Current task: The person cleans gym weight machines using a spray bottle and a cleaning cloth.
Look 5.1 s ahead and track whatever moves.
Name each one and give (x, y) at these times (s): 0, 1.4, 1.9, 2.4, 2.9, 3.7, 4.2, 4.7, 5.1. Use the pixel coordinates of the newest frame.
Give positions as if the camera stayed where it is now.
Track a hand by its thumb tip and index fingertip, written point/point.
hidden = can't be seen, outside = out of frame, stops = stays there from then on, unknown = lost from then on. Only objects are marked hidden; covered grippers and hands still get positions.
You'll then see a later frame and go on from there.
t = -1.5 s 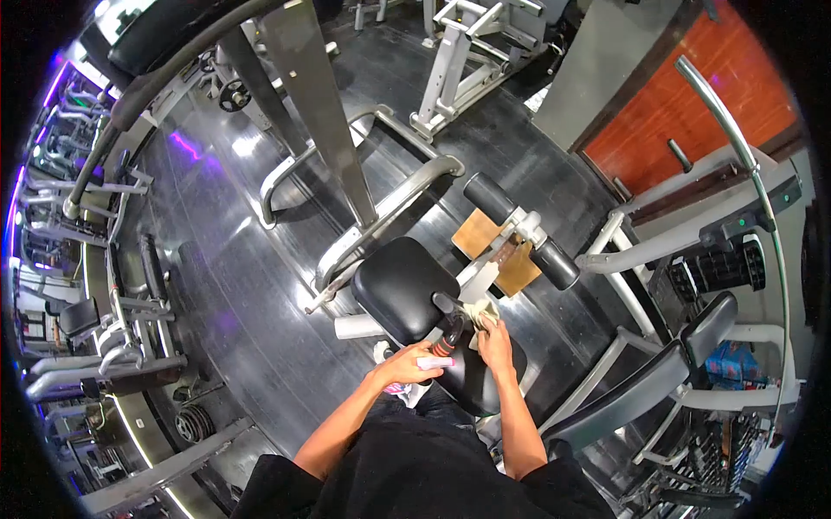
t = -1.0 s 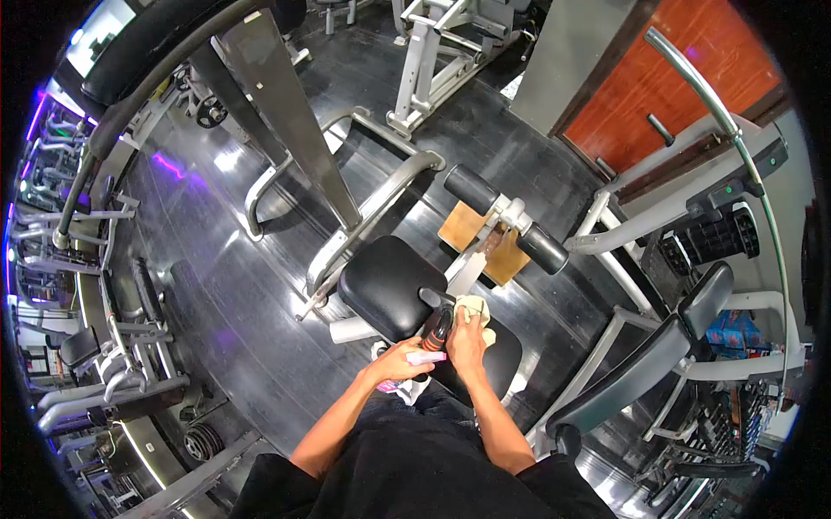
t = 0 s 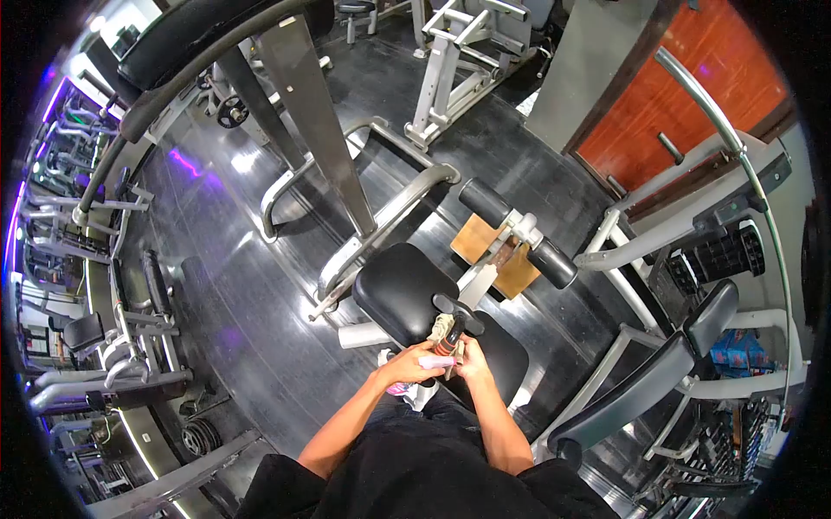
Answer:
clear spray bottle with pink and white trigger: (413, 375) (414, 375) (415, 375) (415, 374) (416, 373) (405, 371) (397, 386) (398, 389) (383, 381)
pale yellow cleaning cloth: (445, 332) (438, 281) (482, 318) (449, 303) (446, 314) (474, 320) (456, 330) (477, 334) (490, 307)
left hand: (442, 373)/(450, 360) (442, 375)/(448, 362) (443, 374)/(455, 363) (443, 375)/(453, 362) (443, 373)/(445, 365) (437, 371)/(448, 361) (422, 391)/(429, 375) (427, 388)/(436, 378) (411, 374)/(424, 361)
right hand: (457, 330)/(444, 329) (452, 301)/(441, 293) (490, 338)/(474, 326) (462, 324)/(449, 320) (453, 308)/(443, 296) (476, 326)/(481, 308) (466, 353)/(462, 337) (455, 341)/(484, 333) (467, 300)/(493, 300)

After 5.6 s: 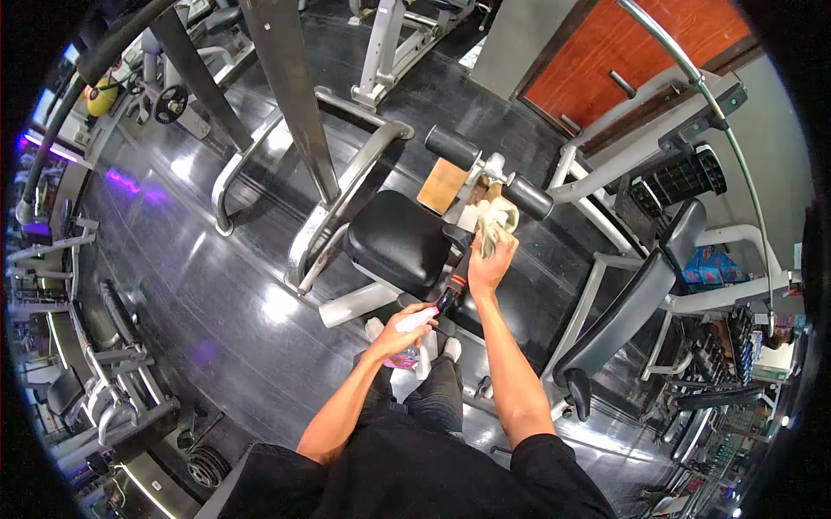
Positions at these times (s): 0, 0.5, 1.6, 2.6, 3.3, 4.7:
clear spray bottle with pink and white trigger: (406, 343) (401, 314) (420, 283) (401, 358) (408, 352) (396, 355)
pale yellow cleaning cloth: (495, 222) (453, 281) (437, 317) (448, 327) (448, 341) (451, 331)
left hand: (430, 327)/(433, 307) (416, 289)/(428, 281) (462, 256)/(469, 266) (402, 332)/(414, 326) (407, 318)/(421, 312) (381, 318)/(398, 312)
right hand: (478, 238)/(499, 226) (449, 311)/(449, 294) (429, 348)/(423, 334) (446, 341)/(455, 324) (456, 362)/(453, 349) (457, 355)/(451, 335)

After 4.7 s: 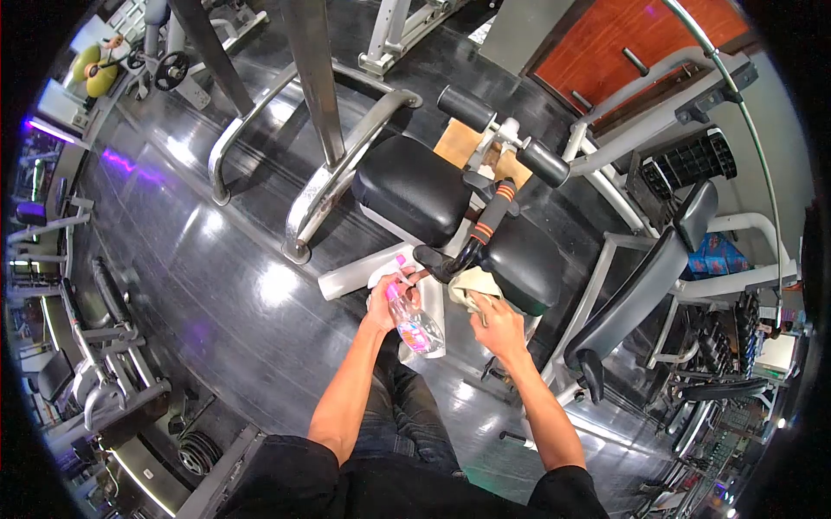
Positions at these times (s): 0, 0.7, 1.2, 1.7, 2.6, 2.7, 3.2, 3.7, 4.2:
clear spray bottle with pink and white trigger: (408, 317) (405, 315) (408, 317) (409, 315) (425, 330) (425, 325) (479, 332) (468, 292) (470, 289)
pale yellow cleaning cloth: (473, 288) (467, 293) (468, 288) (467, 331) (449, 298) (439, 289) (416, 291) (431, 261) (416, 255)
left hand: (391, 272)/(411, 267) (388, 270)/(409, 266) (390, 274)/(411, 268) (389, 272)/(411, 265) (440, 320)/(448, 305) (436, 314)/(437, 299) (414, 314)/(409, 295) (434, 257)/(426, 245) (415, 253)/(406, 238)
right hand: (479, 317)/(473, 293) (478, 321)/(467, 304) (480, 292)/(488, 267) (476, 335)/(471, 315) (458, 325)/(474, 276) (433, 352)/(451, 291) (467, 328)/(493, 294) (458, 301)/(459, 253) (458, 298)/(456, 257)

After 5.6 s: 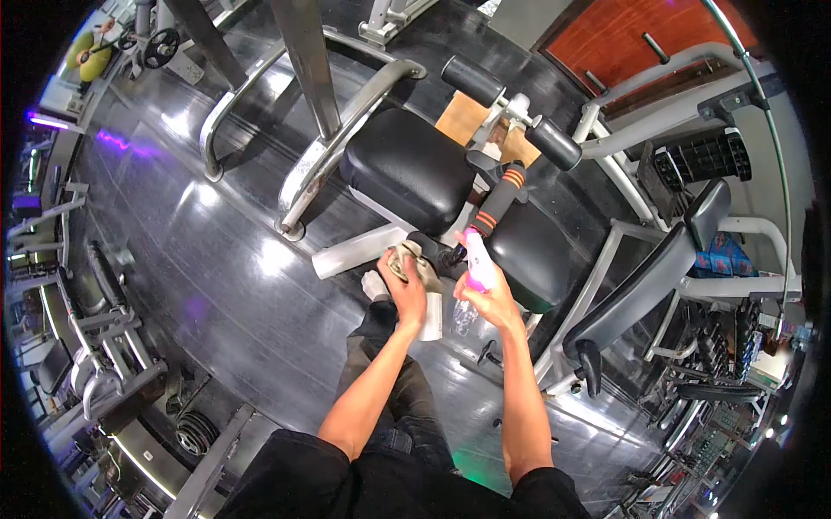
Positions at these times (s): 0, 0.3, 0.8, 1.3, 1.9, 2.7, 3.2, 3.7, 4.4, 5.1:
clear spray bottle with pink and white trigger: (473, 285) (472, 286) (468, 295) (477, 364) (508, 422) (460, 414) (396, 445) (437, 431) (516, 341) (468, 403)
pale yellow cleaning cloth: (410, 266) (365, 208) (374, 214) (432, 312) (499, 304) (448, 384) (419, 415) (501, 408) (555, 288) (540, 309)
left hand: (408, 256)/(394, 248) (370, 203)/(356, 199) (376, 213)/(367, 203) (423, 300)/(417, 297) (508, 308)/(497, 305) (442, 435)/(454, 387) (409, 446)/(423, 430) (453, 438)/(463, 414) (538, 330)/(526, 319) (484, 396)/(480, 394)
right hand: (460, 293)/(460, 237) (461, 294)/(460, 236) (456, 303)/(463, 247) (465, 367)/(481, 327) (497, 425)/(529, 389) (445, 409)/(468, 397) (409, 475)/(441, 431) (532, 413)/(519, 396) (556, 293)/(563, 280) (534, 323)/(534, 308)

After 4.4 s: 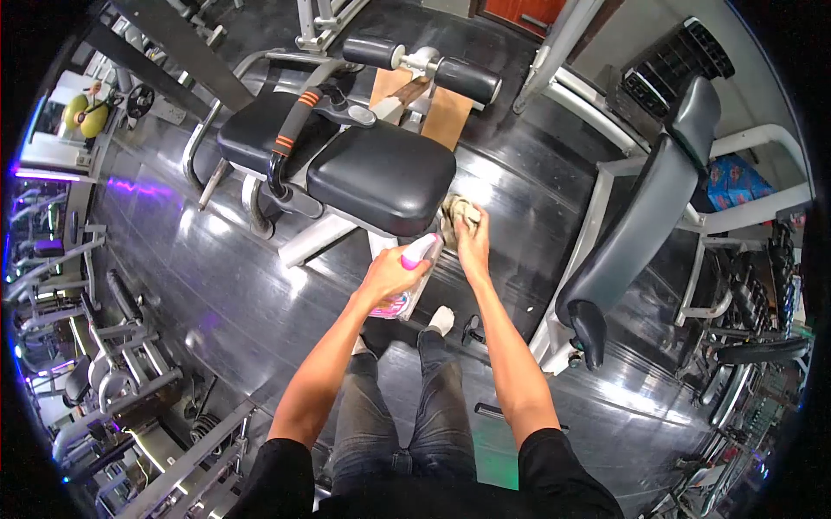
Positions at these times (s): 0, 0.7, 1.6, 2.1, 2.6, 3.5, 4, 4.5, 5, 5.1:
clear spray bottle with pink and white trigger: (403, 280) (359, 359) (338, 360) (309, 332) (207, 259) (197, 258) (212, 276) (254, 343) (284, 369) (293, 368)
pale yellow cleaning cloth: (458, 215) (438, 242) (389, 308) (389, 262) (219, 162) (258, 155) (205, 207) (267, 309) (297, 340) (302, 339)
left hand: (425, 263)/(419, 255) (377, 350)/(376, 350) (352, 354)/(352, 347) (313, 318)/(312, 309) (203, 247)/(202, 243) (195, 244)/(196, 240) (210, 264)/(208, 256) (249, 333)/(240, 328) (292, 366)/(289, 364) (298, 364)/(296, 363)
right hand: (459, 220)/(470, 205) (440, 261)/(427, 240) (414, 327)/(389, 312) (392, 281)/(384, 266) (218, 155)/(210, 135) (250, 138)/(255, 133) (220, 214)/(198, 214) (264, 298)/(269, 288) (297, 334)/(299, 332) (303, 336)/(307, 334)

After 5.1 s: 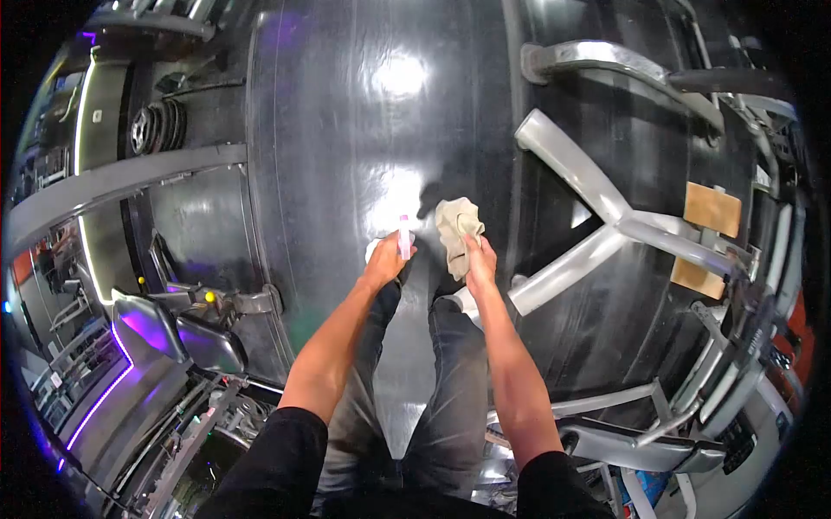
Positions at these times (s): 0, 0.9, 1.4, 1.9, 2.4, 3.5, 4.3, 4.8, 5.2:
clear spray bottle with pink and white trigger: (403, 243) (383, 215) stops
pale yellow cleaning cloth: (457, 231) (420, 204) stops
black push-up bar with orange stripes: (787, 352) (787, 352) (787, 352) (787, 352) (787, 348) hidden outside outside (668, 503)
left hand: (412, 247)/(407, 237) (387, 235)/(373, 216) (476, 314)/(480, 300) (696, 399)/(704, 386) (780, 366)/(790, 339) unknown
right hand: (467, 235)/(465, 231) (414, 229)/(424, 220) (524, 283)/(522, 272) (725, 410)/(728, 398) (784, 366)/(774, 346) unknown

